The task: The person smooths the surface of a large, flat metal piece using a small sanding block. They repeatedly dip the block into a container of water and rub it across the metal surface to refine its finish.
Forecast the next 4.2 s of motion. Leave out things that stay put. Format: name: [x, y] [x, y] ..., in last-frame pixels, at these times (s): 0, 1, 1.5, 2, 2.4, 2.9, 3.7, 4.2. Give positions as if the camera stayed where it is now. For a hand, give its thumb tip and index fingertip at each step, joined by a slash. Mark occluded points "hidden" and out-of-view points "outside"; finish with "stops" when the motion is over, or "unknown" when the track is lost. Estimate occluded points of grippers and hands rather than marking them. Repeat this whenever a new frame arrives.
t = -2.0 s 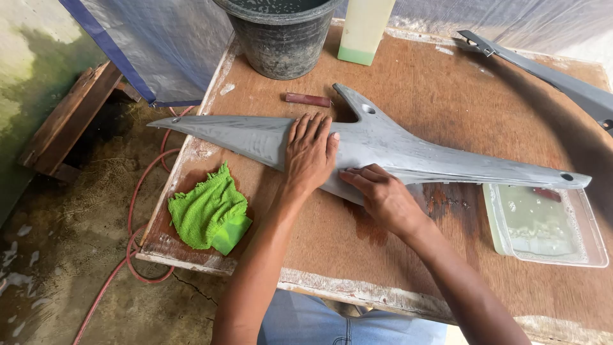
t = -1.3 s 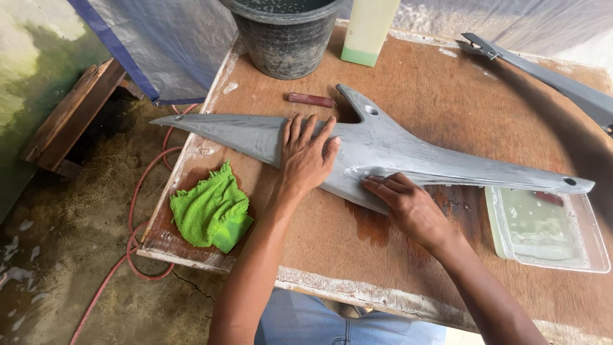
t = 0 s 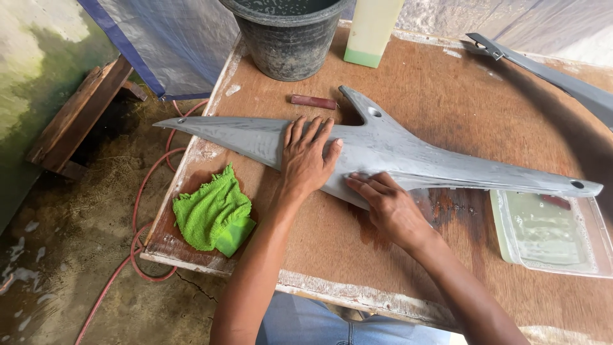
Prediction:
right hand: [374, 190]/[344, 179] [370, 189]/[347, 184] [365, 187]/[342, 183] [359, 186]/[338, 181] [365, 189]/[345, 183] [376, 194]/[357, 186] [362, 190]/[343, 183] [361, 187]/[338, 178]

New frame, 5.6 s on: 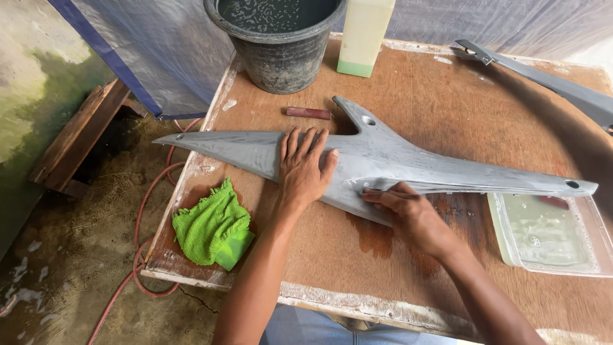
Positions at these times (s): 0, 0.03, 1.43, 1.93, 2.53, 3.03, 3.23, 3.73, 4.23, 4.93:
small dark red sanding block: [372, 193] [376, 193] [348, 180] [348, 181] [348, 180] [351, 182] [373, 189] stops
right hand: [378, 207]/[364, 199] [382, 208]/[368, 200] [348, 184]/[344, 179] [348, 183]/[344, 178] [349, 184]/[342, 178] [350, 184]/[344, 180] [373, 192]/[366, 188] stops

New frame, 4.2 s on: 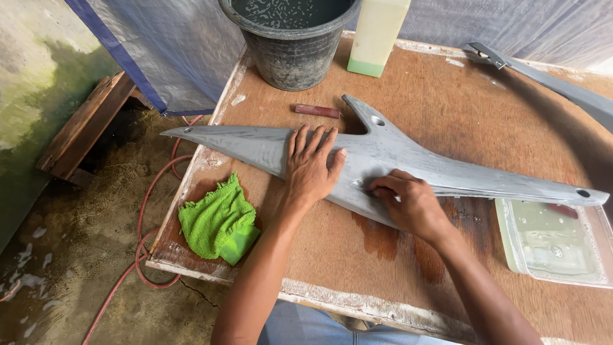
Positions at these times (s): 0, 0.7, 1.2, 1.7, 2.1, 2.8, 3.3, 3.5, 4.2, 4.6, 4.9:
small dark red sanding block: [379, 190] [380, 193] [381, 192] [383, 190] [388, 186] [401, 189] [381, 194] [357, 186] [358, 189] [384, 201] [379, 199]
right hand: [377, 192]/[369, 189] [380, 195]/[373, 191] [383, 194]/[373, 191] [383, 193]/[377, 188] [387, 188]/[382, 185] [404, 197]/[401, 188] [390, 202]/[383, 197] [360, 189]/[352, 186] [363, 194]/[354, 190] [389, 207]/[380, 203] [382, 205]/[373, 201]

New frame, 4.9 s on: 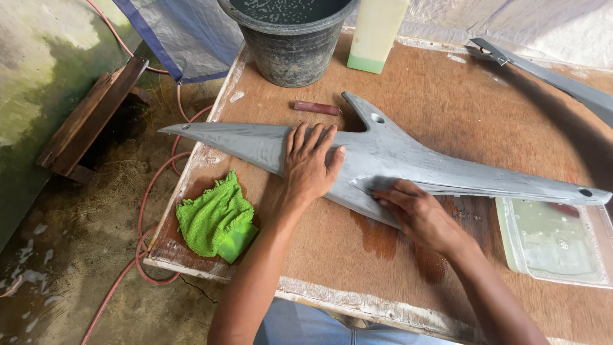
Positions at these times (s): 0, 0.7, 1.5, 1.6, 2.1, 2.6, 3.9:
small dark red sanding block: [379, 196] [398, 208] [411, 216] [398, 208] [397, 205] [365, 187] [358, 182]
right hand: [383, 202]/[374, 198] [405, 217]/[394, 210] [418, 225]/[409, 219] [404, 216]/[393, 209] [404, 213]/[394, 207] [364, 192]/[356, 191] [365, 188]/[354, 184]

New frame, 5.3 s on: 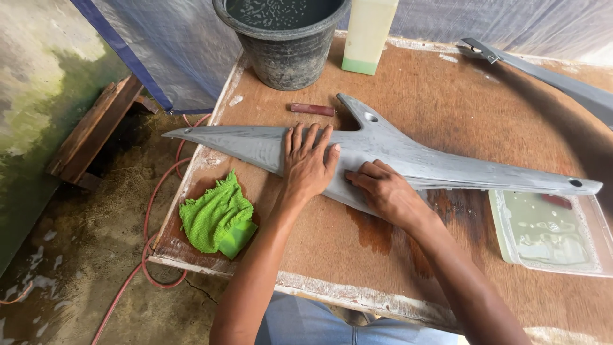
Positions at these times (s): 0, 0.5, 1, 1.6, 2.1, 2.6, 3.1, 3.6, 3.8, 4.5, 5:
small dark red sanding block: [353, 178] [355, 179] [352, 177] [351, 182] [351, 181] [349, 180] [348, 179] [350, 178] [371, 187] [357, 182] [362, 183]
right hand: [356, 183]/[349, 180] [359, 182]/[351, 181] [356, 183]/[349, 180] [358, 186]/[349, 184] [357, 186]/[348, 183] [355, 184]/[345, 182] [355, 185]/[345, 181] [355, 183]/[346, 180] [375, 194]/[367, 190] [359, 186]/[351, 183] [365, 188]/[356, 184]

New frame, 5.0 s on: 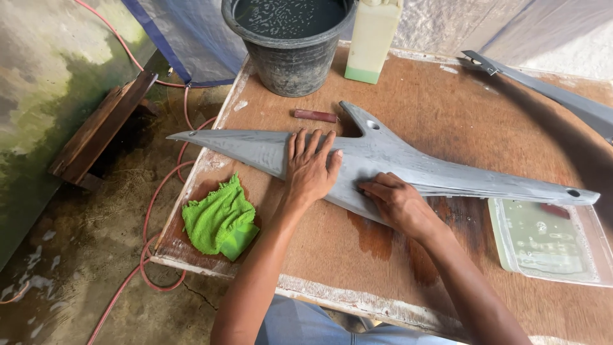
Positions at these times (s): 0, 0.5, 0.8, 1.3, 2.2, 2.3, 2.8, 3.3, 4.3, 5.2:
small dark red sanding block: [366, 189] [380, 197] [356, 188] [365, 192] [410, 216] [410, 216] [404, 215] [495, 205] [413, 186] [385, 188]
right hand: [368, 194]/[360, 190] [381, 201]/[372, 197] [361, 194]/[351, 189] [367, 196]/[359, 194] [417, 225]/[406, 219] [416, 223]/[406, 220] [413, 223]/[401, 221] [498, 223]/[502, 211] [415, 191]/[407, 185] [381, 194]/[374, 184]

